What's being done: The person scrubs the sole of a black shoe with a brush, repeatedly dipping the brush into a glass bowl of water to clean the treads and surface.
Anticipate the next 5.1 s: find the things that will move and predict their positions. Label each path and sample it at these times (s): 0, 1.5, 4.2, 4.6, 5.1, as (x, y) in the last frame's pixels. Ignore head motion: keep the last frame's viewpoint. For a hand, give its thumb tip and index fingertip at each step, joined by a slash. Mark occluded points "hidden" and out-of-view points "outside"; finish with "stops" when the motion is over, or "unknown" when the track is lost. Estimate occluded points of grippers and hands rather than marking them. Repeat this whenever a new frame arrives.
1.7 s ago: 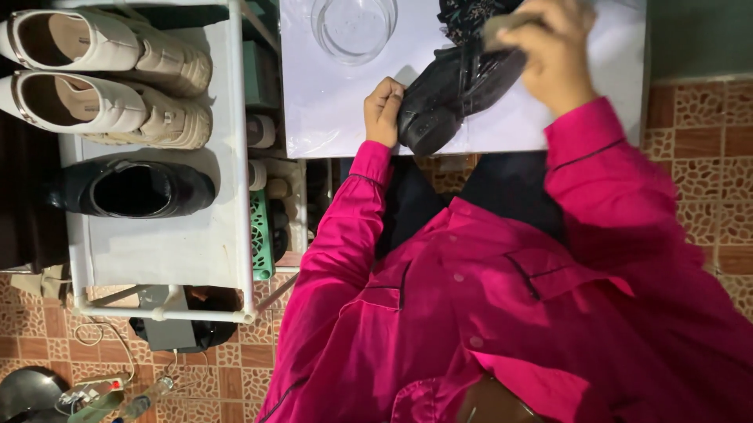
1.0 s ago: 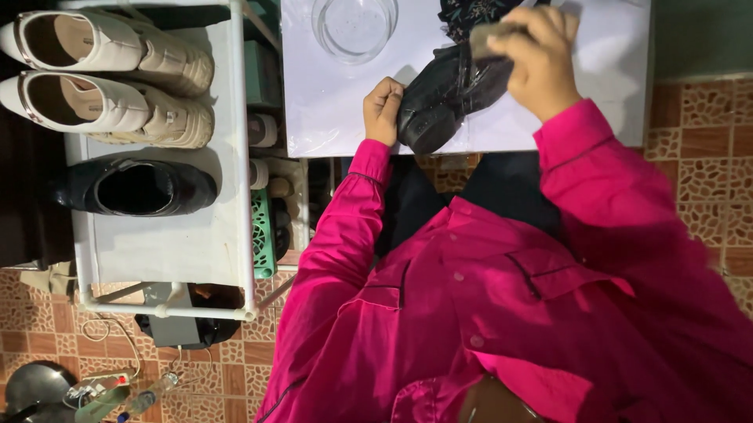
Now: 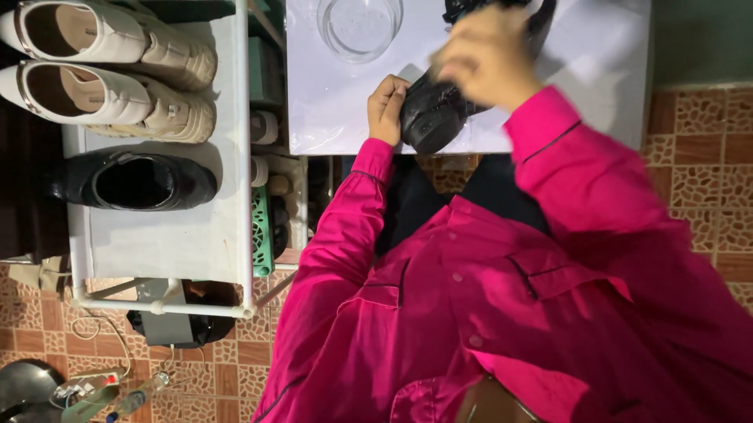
wooden scrub brush: (453, 59) (442, 44) hidden (539, 7) (549, 5)
black leather shoe: (459, 89) (461, 87) (473, 82) stops
left hand: (402, 90)/(409, 89) (388, 89)/(380, 57) (394, 92)/(396, 65) stops
right hand: (434, 78)/(441, 71) (428, 59)/(430, 61) outside (523, 3)/outside outside

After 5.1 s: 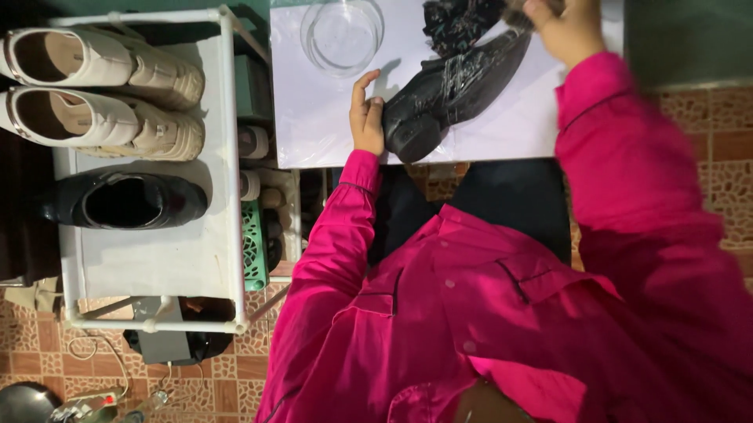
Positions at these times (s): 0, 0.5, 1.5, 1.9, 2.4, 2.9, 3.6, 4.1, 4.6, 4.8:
wooden scrub brush: (526, 12) (476, 55) (461, 89) (434, 97) (426, 70) (419, 73) (415, 60) (402, 72) (412, 91) (417, 100)
right hand: (524, 4)/outside (473, 55)/(482, 48) (466, 82)/(469, 92) (458, 96)/(438, 92) (438, 79)/(420, 83) (438, 70)/(421, 74) (427, 69)/(408, 71) (417, 74)/(403, 79) unknown

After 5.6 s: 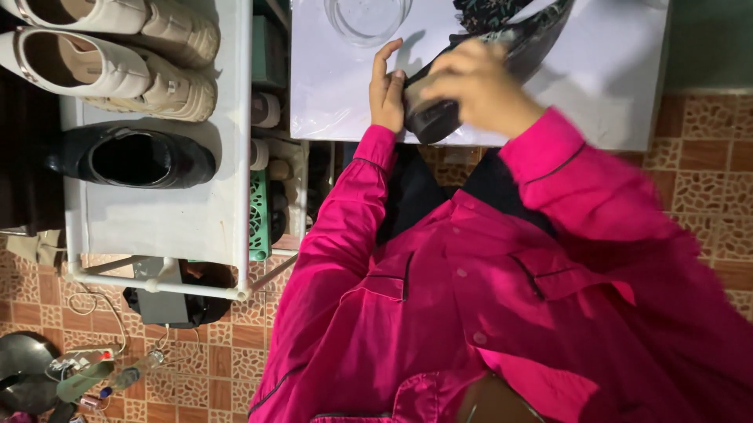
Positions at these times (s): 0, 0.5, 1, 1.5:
wooden scrub brush: (428, 92) (439, 84) (423, 101) (411, 105)
right hand: (456, 93)/(426, 94) (462, 85)/(432, 84) (449, 96)/(422, 99) (392, 121)/(407, 120)

